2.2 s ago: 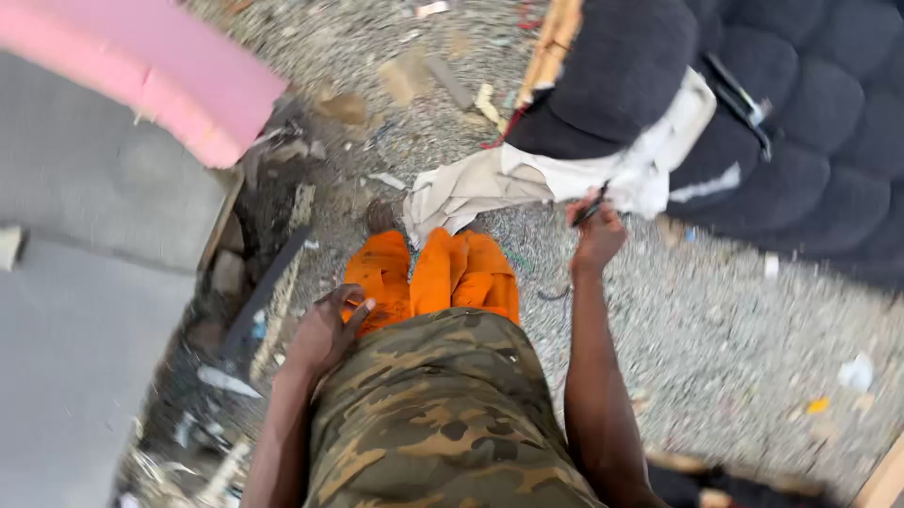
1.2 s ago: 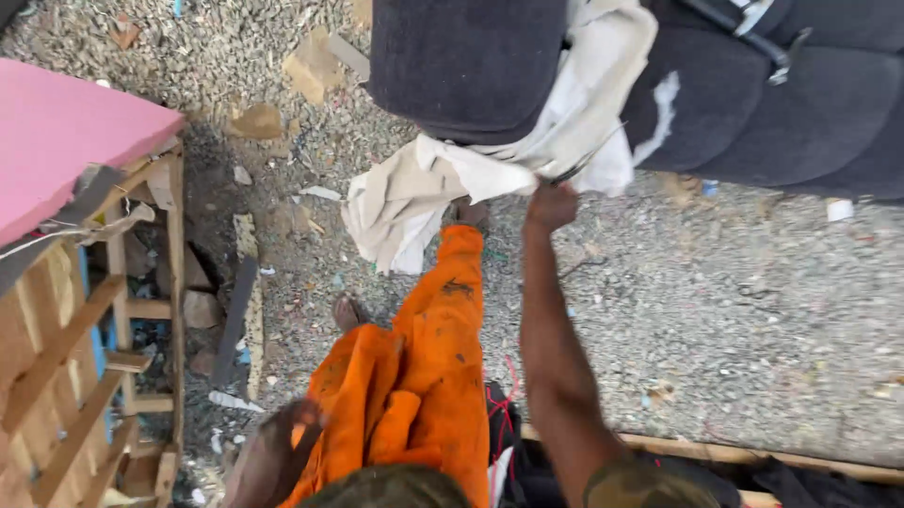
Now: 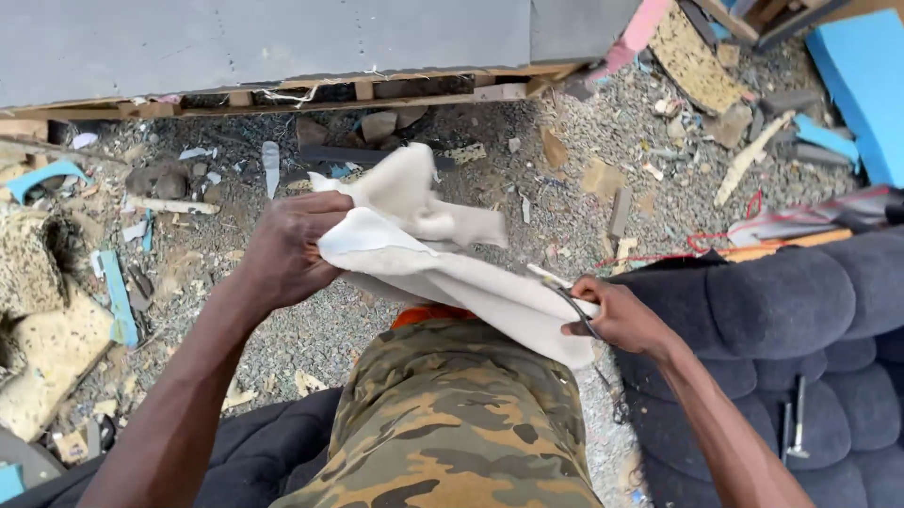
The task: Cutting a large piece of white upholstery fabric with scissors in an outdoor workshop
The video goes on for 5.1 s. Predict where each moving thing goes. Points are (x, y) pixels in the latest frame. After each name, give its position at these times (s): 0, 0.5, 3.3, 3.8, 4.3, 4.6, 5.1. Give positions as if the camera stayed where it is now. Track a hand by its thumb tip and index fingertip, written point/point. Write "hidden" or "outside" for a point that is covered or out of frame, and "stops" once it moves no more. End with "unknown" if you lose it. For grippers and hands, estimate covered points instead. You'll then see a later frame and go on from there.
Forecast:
large white upholstery fabric: (445, 268) (454, 161) (525, 40) outside outside outside outside
black-handled scissors: (559, 288) (697, 118) outside outside outside outside outside
right hand: (569, 327)/(574, 299) (709, 147)/(722, 119) outside unknown

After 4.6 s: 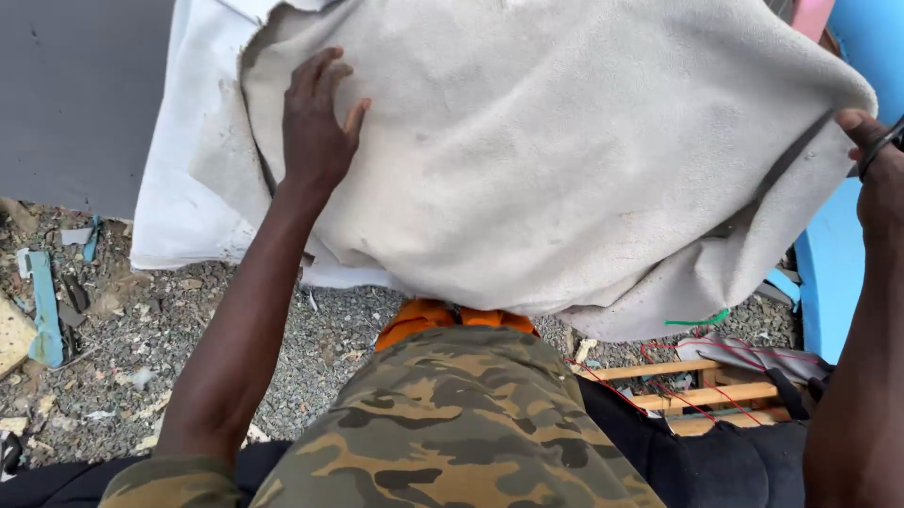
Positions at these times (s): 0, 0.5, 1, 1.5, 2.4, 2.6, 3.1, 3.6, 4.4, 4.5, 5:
large white upholstery fabric: (508, 155) (513, 161) (482, 204) (468, 209) (482, 250) (487, 255) (488, 267) (488, 281) (500, 283) (502, 285) (502, 300)
black-handled scissors: (887, 138) (682, 246) (584, 377) (567, 380) (567, 373) (590, 353) (570, 393) (603, 345) (560, 394) (557, 393) (564, 369)
left hand: (365, 100)/(351, 73) (549, 305)/(531, 297) (542, 323)/(544, 317) (535, 303)/(538, 312) (543, 335)/(549, 355) (549, 349)/(557, 367) (536, 345)/(542, 370) (546, 363)/(548, 391) (523, 357)/(530, 375) (522, 356)/(531, 375) (548, 379)/(552, 410)
right hand: (848, 119)/(847, 121) (708, 276)/(646, 289) (604, 387)/(572, 418) (580, 385)/(552, 415) (588, 370)/(556, 404) (619, 354)/(576, 389) (600, 374)/(563, 429) (633, 353)/(582, 378) (594, 371)/(563, 429) (591, 371)/(560, 428) (591, 380)/(550, 402)

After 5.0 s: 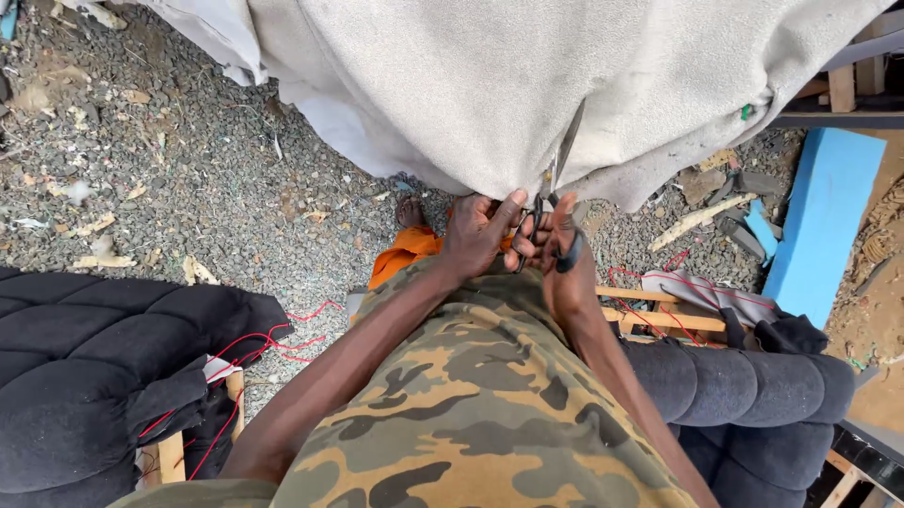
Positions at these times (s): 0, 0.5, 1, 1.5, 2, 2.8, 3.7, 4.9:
large white upholstery fabric: (494, 78) (478, 76) (459, 58) (469, 45) (496, 2) outside outside outside
black-handled scissors: (548, 190) (550, 184) (565, 126) (603, 72) (648, 21) outside outside outside
left hand: (528, 192)/(523, 233) (504, 199)/(495, 239) (491, 192)/(486, 226) (476, 204)/(465, 234) (488, 215)/(478, 242) (514, 115)/(476, 111) (566, 48)/(560, 54) (520, 45)/(487, 61)
right hand: (577, 202)/(521, 233) (571, 198)/(512, 223) (581, 132)/(540, 177) (644, 74)/(571, 130) (690, 16)/(595, 77) outside/(602, 46) outside outside

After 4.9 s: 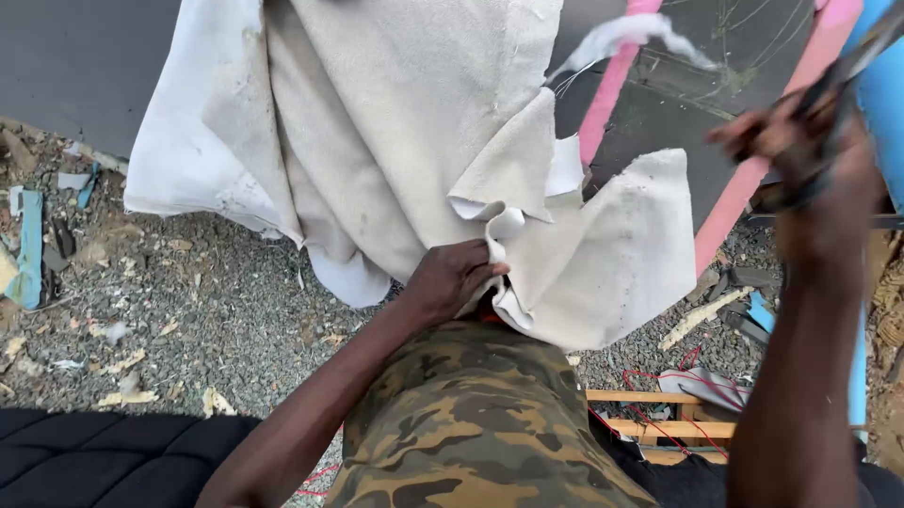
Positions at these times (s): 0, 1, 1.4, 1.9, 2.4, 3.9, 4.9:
large white upholstery fabric: (395, 148) (437, 246) (457, 288) (462, 204) (461, 206) (439, 304) (461, 272)
black-handled scissors: (833, 85) (780, 375) (621, 298) (584, 314) (612, 327) (554, 368) (544, 384)
left hand: (502, 272)/(478, 280) (550, 222)/(522, 238) (598, 262)/(556, 285) (512, 312)/(489, 300) (523, 335)/(501, 330) (588, 405)/(585, 418) (553, 439)/(535, 418)
right hand: (774, 178)/(762, 127) (733, 399)/(772, 408) (639, 352)/(672, 299) (606, 342)/(639, 313) (655, 341)/(676, 323) (564, 385)/(588, 346) (535, 409)/(568, 400)

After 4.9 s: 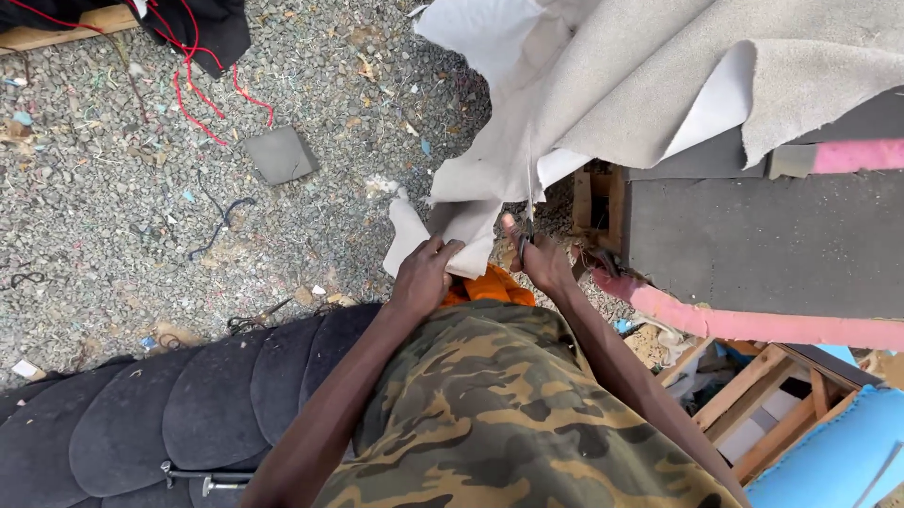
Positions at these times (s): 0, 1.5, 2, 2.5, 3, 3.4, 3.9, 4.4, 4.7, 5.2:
large white upholstery fabric: (636, 78) (617, 58) (633, 76) (613, 89) (598, 68) (609, 77) (611, 52) (607, 41) (597, 12) (662, 38)
black-handled scissors: (528, 226) (526, 196) (532, 207) (509, 178) (510, 164) (512, 165) (503, 137) (506, 82) (507, 75) (527, 79)
left hand: (442, 276)/(460, 247) (490, 223)/(498, 226) (513, 137)/(503, 127) (497, 154)/(493, 142) (507, 141)/(504, 133) (496, 164)/(496, 154) (484, 158)/(483, 148) (466, 154)/(470, 140) (458, 89)/(475, 97) (494, 22)/(498, 28)
right hand: (501, 224)/(510, 265) (506, 213)/(518, 243) (514, 224)/(527, 245) (498, 206)/(509, 223) (494, 179)/(505, 214) (498, 170)/(505, 204) (485, 131)/(501, 179) (485, 95)/(492, 137) (478, 90)/(486, 132) (503, 98)/(513, 138)

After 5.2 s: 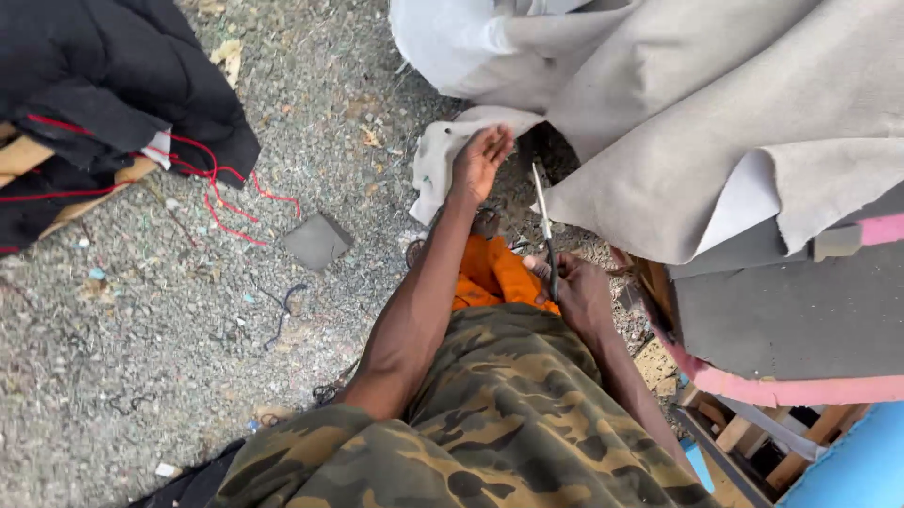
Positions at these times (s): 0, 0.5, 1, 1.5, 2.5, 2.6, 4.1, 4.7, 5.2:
large white upholstery fabric: (664, 113) (675, 151) (632, 115) (624, 92) (613, 75) (613, 74) (576, 82) (563, 51) (562, 15)
black-handled scissors: (547, 233) (594, 234) (504, 217) (477, 184) (475, 155) (466, 143) (409, 102) (405, 47) (435, 16)
left hand: (491, 129)/(496, 131) (518, 97)/(538, 115) (463, 121)/(470, 122) (470, 145)/(469, 155) (443, 157)/(439, 168) (438, 158)/(434, 170) (439, 58)/(438, 72) (423, 48)/(425, 61) (404, 28)/(405, 44)
right hand: (530, 261)/(547, 287) (571, 254)/(581, 278) (476, 240)/(499, 262) (456, 193)/(471, 226) (465, 176)/(477, 202) (440, 153)/(465, 197) (389, 79)/(352, 115) (371, 31)/(340, 67) outside/(378, 44)

